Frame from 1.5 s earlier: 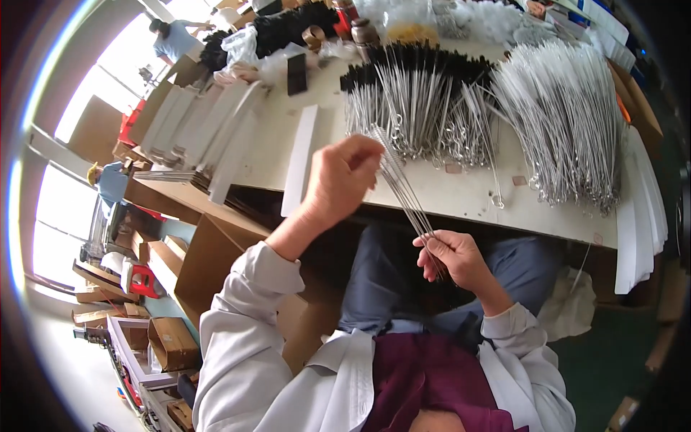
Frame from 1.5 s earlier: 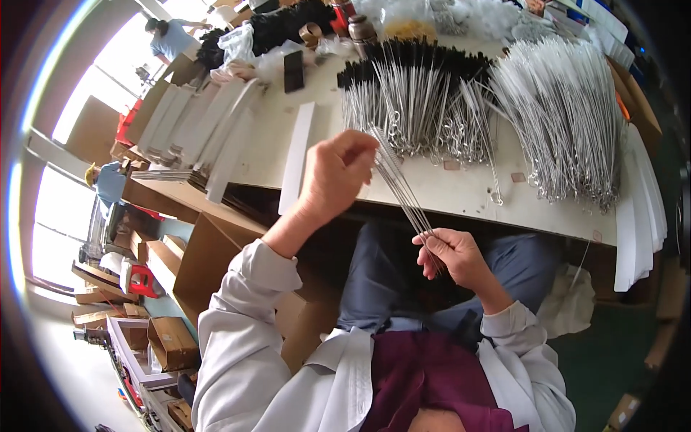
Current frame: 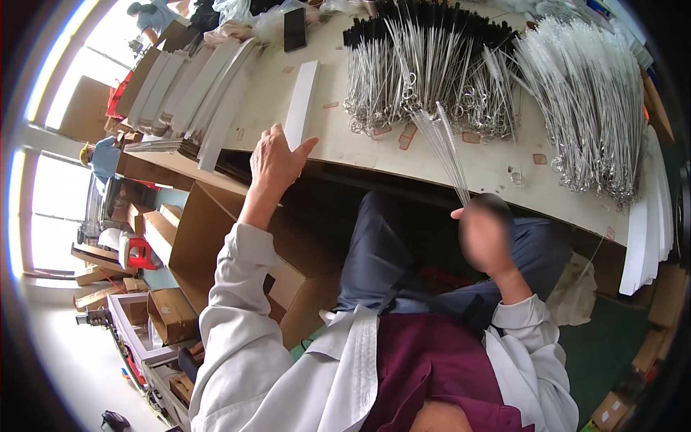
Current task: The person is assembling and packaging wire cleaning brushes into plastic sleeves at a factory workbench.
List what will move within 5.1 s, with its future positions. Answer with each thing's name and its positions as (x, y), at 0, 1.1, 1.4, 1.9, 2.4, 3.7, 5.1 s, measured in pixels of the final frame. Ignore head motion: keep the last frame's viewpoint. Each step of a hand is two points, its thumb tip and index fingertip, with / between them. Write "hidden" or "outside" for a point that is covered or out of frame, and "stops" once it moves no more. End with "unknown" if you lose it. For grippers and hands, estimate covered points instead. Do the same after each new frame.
bunch of wire cleaning brushes: (461, 189) (444, 224) (431, 238) (436, 234) (436, 236) (447, 228) (437, 240)
long white cardboard box: (296, 121) (308, 132) (326, 135) (351, 150) (351, 149) (334, 122) (371, 156)
left hand: (312, 138)/(281, 124) (336, 147)/(342, 134) (364, 147)/(370, 144) (387, 166)/(394, 163) (389, 173)/(393, 166) (391, 177)/(371, 167) (403, 190)/(408, 189)
right hand: (469, 212)/(454, 219) (457, 250)/(449, 224) (444, 254)/(435, 235) (445, 249)/(438, 234) (447, 248)/(437, 234) (455, 236)/(449, 221) (443, 246)/(429, 248)

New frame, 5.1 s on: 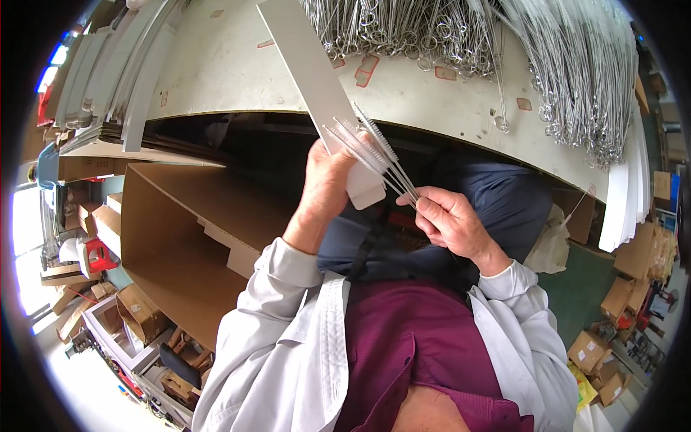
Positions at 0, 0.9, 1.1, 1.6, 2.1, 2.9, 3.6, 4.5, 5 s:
bunch of wire cleaning brushes: (408, 194) (409, 202) (400, 192) (412, 186) (408, 191) (405, 185) (395, 171) (442, 164) (423, 196)
long white cardboard box: (322, 97) (297, 101) (304, 103) (277, 115) (275, 121) (276, 132) (298, 132) (350, 154) (362, 206)
left hand: (364, 138)/(369, 136) (360, 136)/(355, 122) (366, 137)/(360, 126) (311, 109)/(324, 109) (308, 114)/(324, 114) (296, 119)/(317, 120) (322, 121)/(340, 123) (389, 234)/(391, 203) (366, 219)/(381, 174)
right hand: (417, 202)/(399, 204) (416, 212)/(410, 192) (405, 202)/(399, 166) (423, 198)/(410, 171) (419, 203)/(402, 176) (417, 207)/(425, 192) (411, 196)/(422, 178) (418, 158)/(422, 161) (434, 182)/(427, 173)

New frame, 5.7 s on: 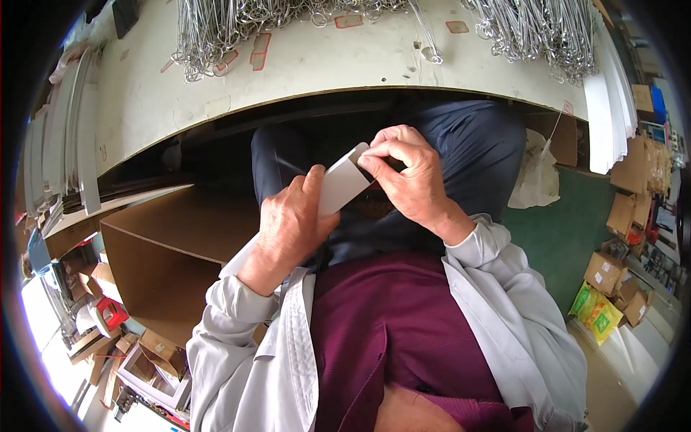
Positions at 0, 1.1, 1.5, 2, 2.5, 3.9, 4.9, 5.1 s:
long white cardboard box: (313, 205) (341, 187) (340, 190) (340, 195) (340, 199) (328, 197) (58, 199) (56, 174)
left hand: (329, 208)/(320, 169) (354, 206)/(335, 154) (358, 202)/(335, 164) (357, 204)/(339, 182) (356, 200)/(331, 156) (343, 203)/(319, 175) (121, 175)/(97, 166) (105, 150)/(92, 145)
right hand: (363, 156)/(371, 155) (371, 174)/(365, 161) (366, 188)/(352, 178) (357, 189)/(356, 183) (343, 192)/(342, 182) (338, 197)/(331, 169) (335, 73)/(335, 67) (336, 76)/(335, 70)

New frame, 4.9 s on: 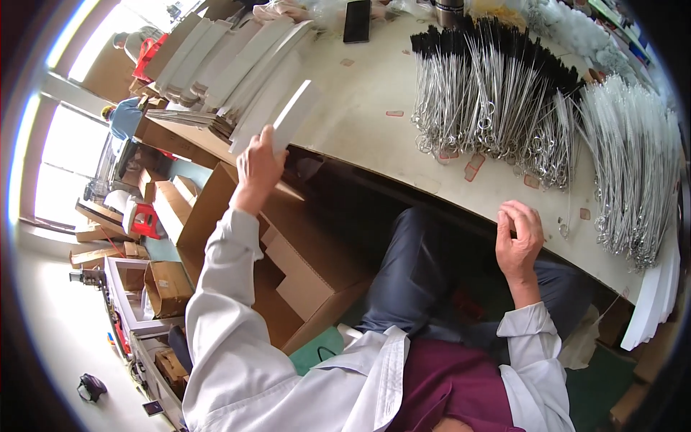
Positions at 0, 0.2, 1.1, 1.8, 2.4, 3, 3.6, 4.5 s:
long white cardboard box: (281, 132) (269, 107) (271, 98) stops
single white-bristled wire brush: (604, 311) (604, 311) (604, 311) (604, 311) (604, 306) (656, 315) hidden hidden
left hand: (285, 152)/(270, 127) (277, 119)/(269, 103) (324, 103)/(321, 80) (559, 205)/(541, 188) (543, 188)/(537, 190) (544, 193)/(533, 200) (546, 195)/(534, 203) (555, 198)/(545, 204)
right hand: (505, 212)/(507, 208) (504, 214)/(506, 211) (546, 248)/(559, 240) (573, 262)/(584, 256) (603, 298)/(613, 295) (655, 305)/(655, 291) (652, 262)/(647, 268) (631, 321)/(651, 314)

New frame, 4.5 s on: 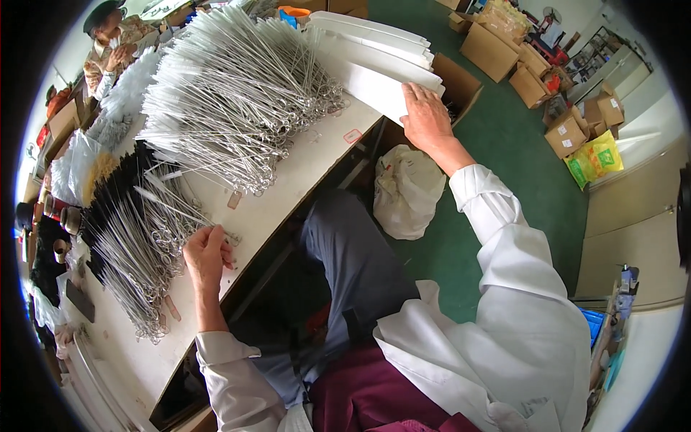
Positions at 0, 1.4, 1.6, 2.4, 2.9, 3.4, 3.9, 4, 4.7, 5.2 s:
long white cardboard box: (378, 89) (204, 321) (204, 330) (224, 334) (230, 350) (231, 347) (238, 347) (235, 343) (242, 326) (195, 295)
left hand: (218, 226)/(224, 235) (269, 291)/(234, 260) (264, 298)/(233, 267) (258, 298)/(236, 282) (268, 309)/(241, 290) (266, 321)/(240, 298) (268, 319)/(247, 296) (270, 317)/(252, 297) (264, 331)/(234, 304) (209, 302)/(182, 284)
right hand: (406, 115)/(408, 83) (285, 282)/(246, 259) (281, 293)/(240, 269) (273, 283)/(257, 255) (272, 298)/(260, 273) (265, 297)/(268, 297) (275, 309)/(246, 284) (279, 311)/(250, 289) (282, 307)/(247, 289) (227, 273)/(200, 261)

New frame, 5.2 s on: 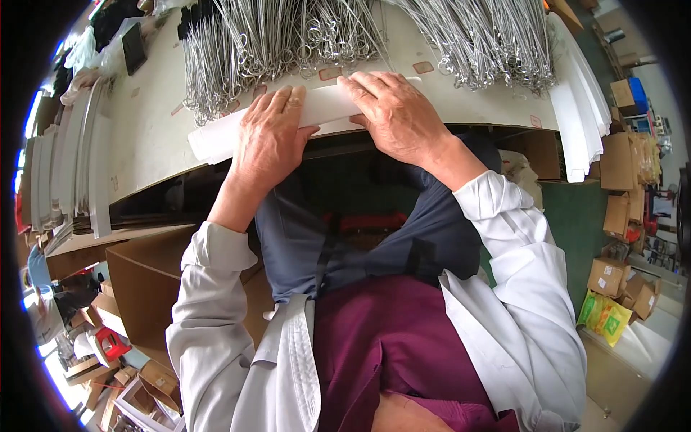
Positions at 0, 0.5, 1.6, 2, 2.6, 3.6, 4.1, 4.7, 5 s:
long white cardboard box: (308, 108) (303, 108) (307, 122) (303, 131) (331, 167) (355, 207) (358, 212) stops
left hand: (310, 126)/(302, 87) (300, 126)/(285, 89) (236, 159)/(228, 125) (255, 178)/(241, 142) (341, 196)/(320, 156) (370, 218)/(360, 179) (375, 219)/(351, 180) (373, 219)/(350, 194) (372, 221)/(351, 193)
right hand: (359, 117)/(346, 83) (352, 113)/(334, 82) (359, 138)/(364, 94) (380, 130)/(376, 103) (389, 183)/(397, 148) (367, 204)/(369, 190) (371, 205)/(370, 196) (362, 204)/(362, 206) (368, 199)/(370, 206)

